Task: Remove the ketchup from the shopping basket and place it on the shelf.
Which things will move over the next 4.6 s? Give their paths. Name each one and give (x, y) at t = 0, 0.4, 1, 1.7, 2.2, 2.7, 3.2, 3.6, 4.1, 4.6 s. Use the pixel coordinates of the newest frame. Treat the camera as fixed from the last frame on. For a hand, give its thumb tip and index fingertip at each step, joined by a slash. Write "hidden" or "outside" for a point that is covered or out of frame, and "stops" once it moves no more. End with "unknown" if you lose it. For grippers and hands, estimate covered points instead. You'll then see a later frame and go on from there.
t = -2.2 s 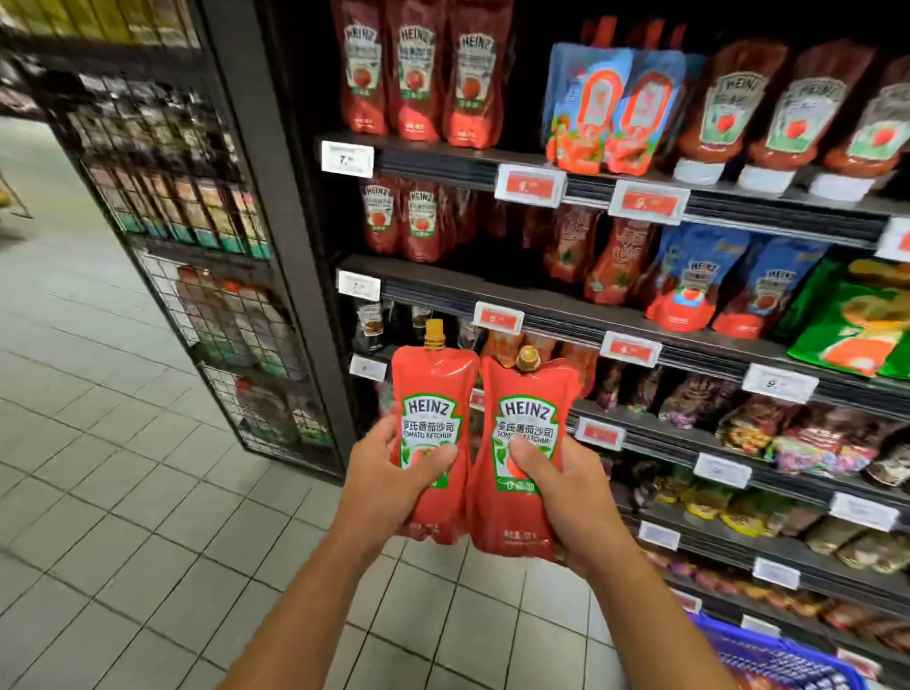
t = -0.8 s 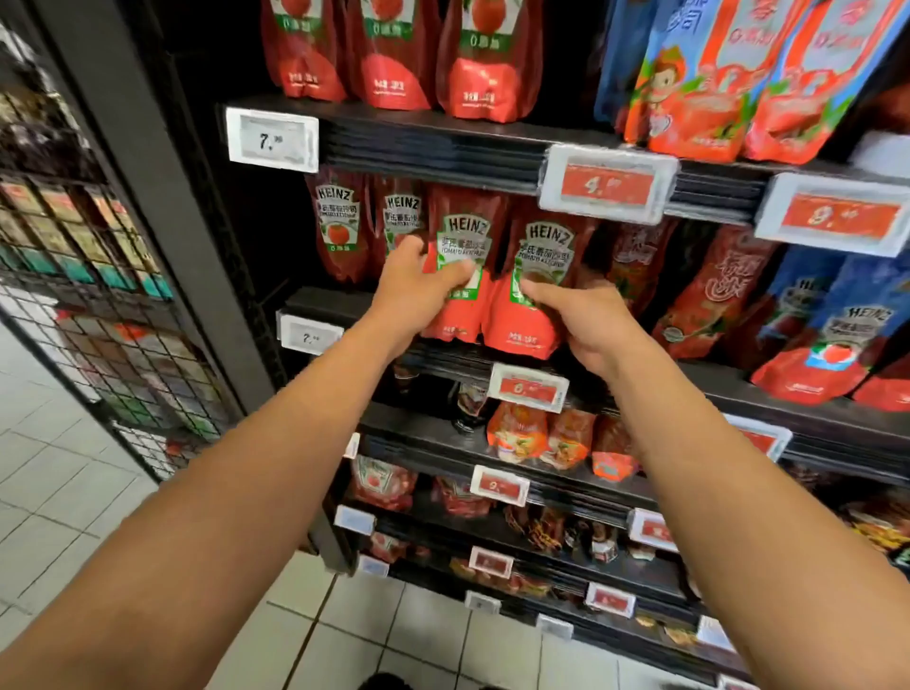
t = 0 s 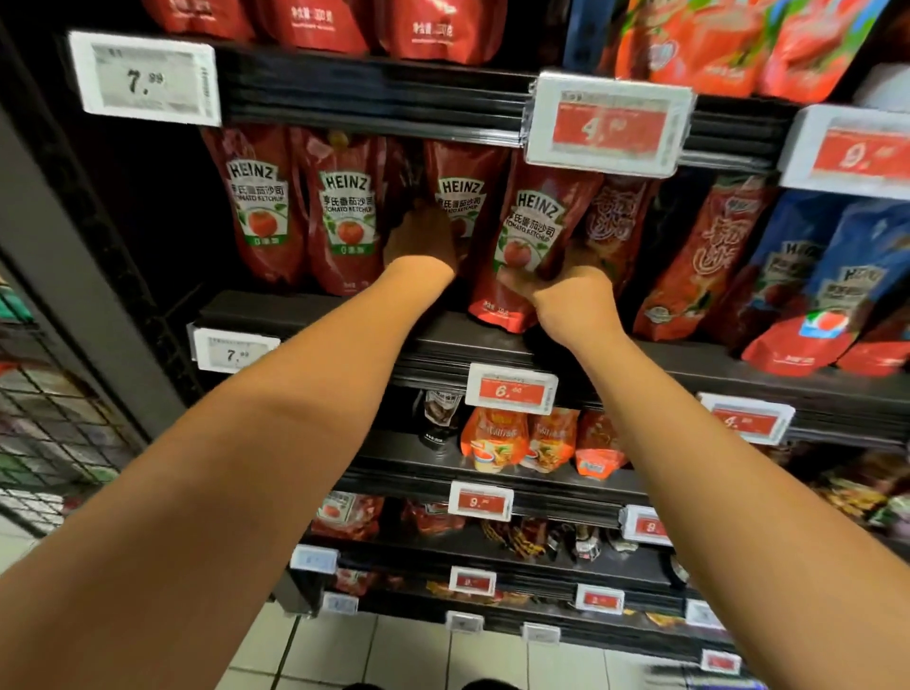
red Heinz ketchup pouch: (459, 199) (452, 184) (455, 220) stops
red Heinz ketchup pouch: (529, 242) (509, 231) (518, 195) (527, 209) hidden hidden hidden hidden hidden hidden
left hand: (459, 240)/(420, 214) (441, 225)/(430, 212) (422, 273)/(418, 258) (513, 281)/(521, 273) outside outside outside outside outside outside
right hand: (498, 269)/(530, 261) (483, 260)/(524, 240) (469, 234)/(477, 225) (548, 284)/(557, 278) outside outside outside outside outside outside

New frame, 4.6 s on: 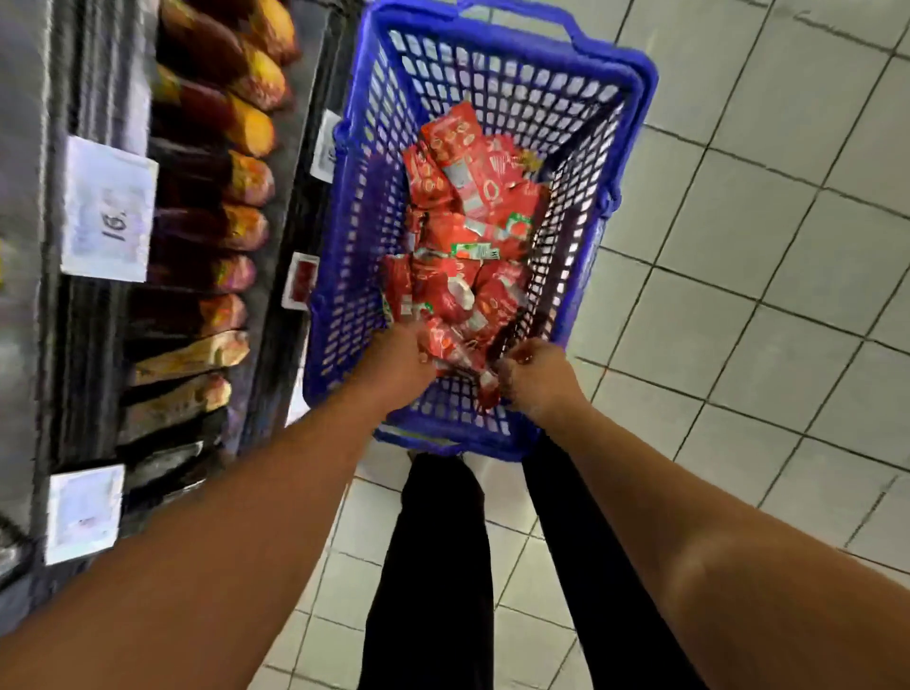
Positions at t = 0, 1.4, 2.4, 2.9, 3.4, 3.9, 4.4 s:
left hand: (433, 367)/(437, 354) (414, 358)/(400, 359) unknown
right hand: (492, 358)/(498, 367) (456, 300)/(479, 300) unknown

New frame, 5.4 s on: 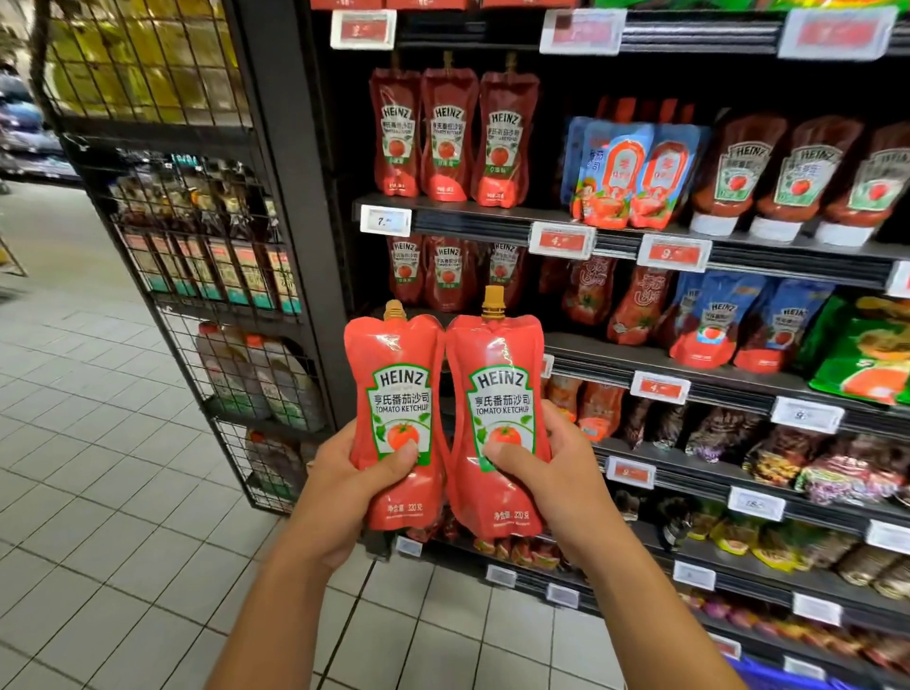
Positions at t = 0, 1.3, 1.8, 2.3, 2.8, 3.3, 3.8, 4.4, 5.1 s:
red Heinz ketchup pouch: (400, 418) (416, 277) (409, 275) (398, 279) (396, 278) (395, 267) hidden hidden hidden
red Heinz ketchup pouch: (498, 420) (474, 284) (477, 287) (485, 291) (485, 291) (487, 287) (487, 287) hidden hidden
left hand: (425, 450)/(413, 416) (429, 284)/(425, 276) (425, 287)/(407, 268) (407, 297)/(387, 272) (404, 300)/(385, 287) (471, 316)/(475, 308) (610, 386)/(618, 394) (853, 561)/(857, 577) outside
right hand: (484, 443)/(491, 406) (470, 291)/(478, 286) (474, 298)/(478, 294) (488, 299)/(502, 292) (484, 296)/(512, 291) (530, 336)/(529, 334) (679, 448)/(672, 439) outside outside

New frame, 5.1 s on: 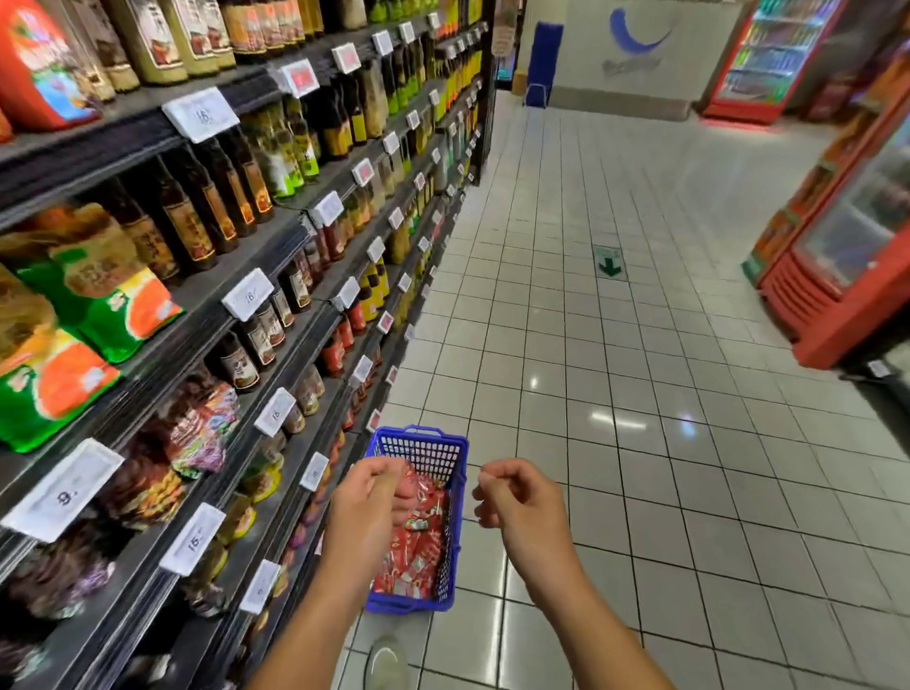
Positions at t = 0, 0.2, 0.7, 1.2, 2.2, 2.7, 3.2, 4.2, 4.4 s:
red Heinz ketchup pouch: hidden hidden hidden hidden hidden (415, 565) (416, 542) (416, 443) (427, 444)
left hand: (395, 464)/(406, 465) (390, 416)/(400, 418) (384, 383)/(390, 385) (393, 451)/(397, 455) (380, 546)/(381, 529) (374, 558)/(374, 533) (371, 556)/(359, 541) (421, 446)/(421, 460) (418, 438)/(416, 453)
right hand: (480, 479)/(477, 480) (462, 430)/(460, 429) (441, 398)/(438, 394) (440, 455)/(438, 450) (416, 547)/(411, 537) (421, 569)/(416, 565) (415, 548)/(412, 547) (417, 444)/(416, 432) (419, 449)/(416, 446)

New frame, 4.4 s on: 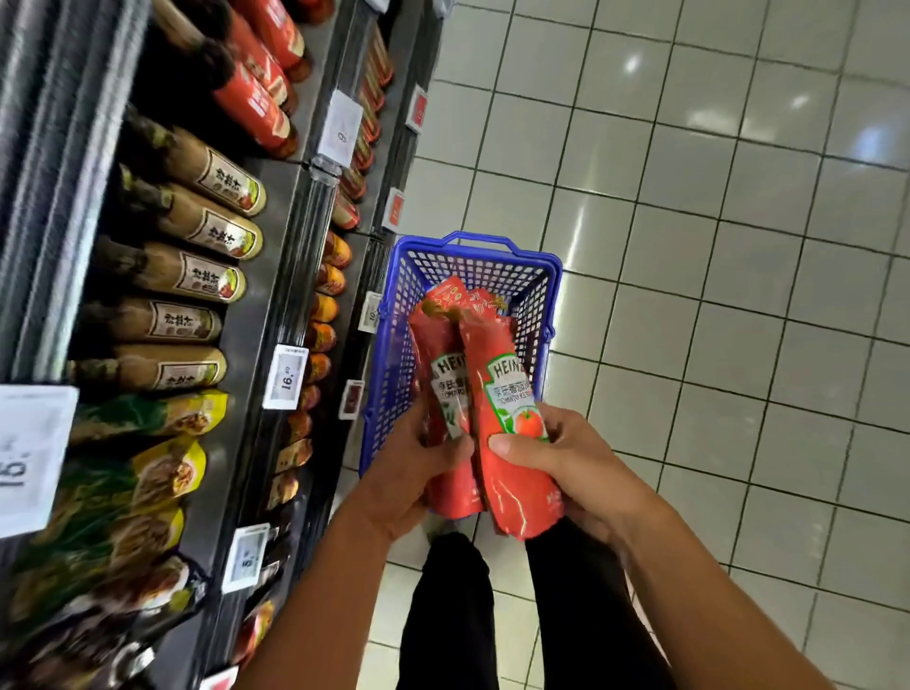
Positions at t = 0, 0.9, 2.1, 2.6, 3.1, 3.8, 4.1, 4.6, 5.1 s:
red Heinz ketchup pouch: (446, 405) outside hidden hidden hidden hidden hidden hidden hidden
left hand: (489, 444)/(478, 393) outside unknown

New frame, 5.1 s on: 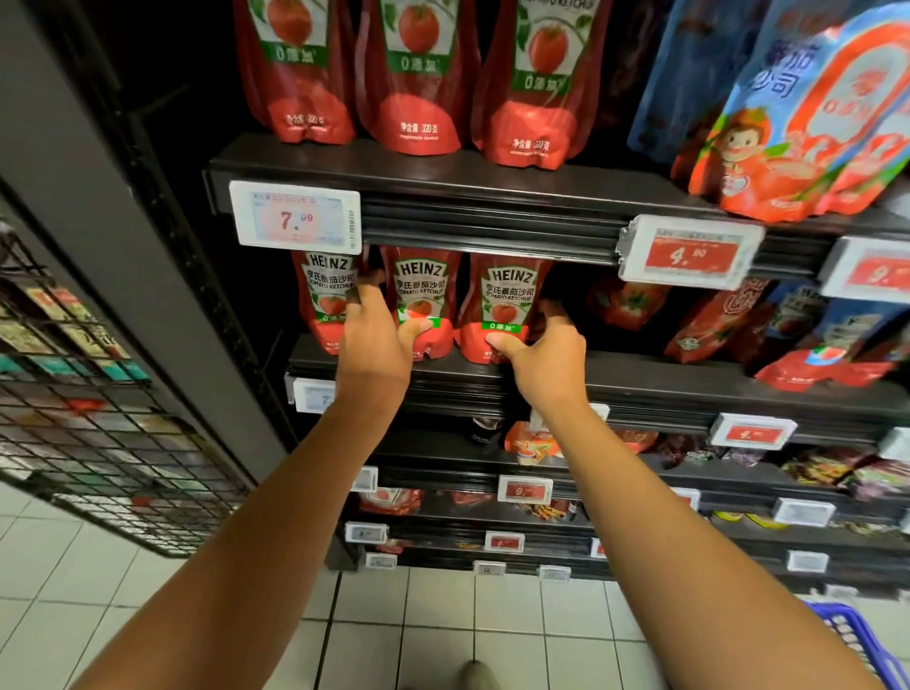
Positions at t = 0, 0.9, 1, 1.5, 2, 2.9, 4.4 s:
left hand: (422, 316)/(374, 298) (416, 360)/(414, 334) (438, 375)/(441, 359) (666, 468)/(672, 470) outside outside (793, 673)/(804, 676)
right hand: (489, 329)/(523, 315) (510, 347)/(538, 333) (532, 362)/(549, 351) (751, 519)/(764, 520) outside outside outside

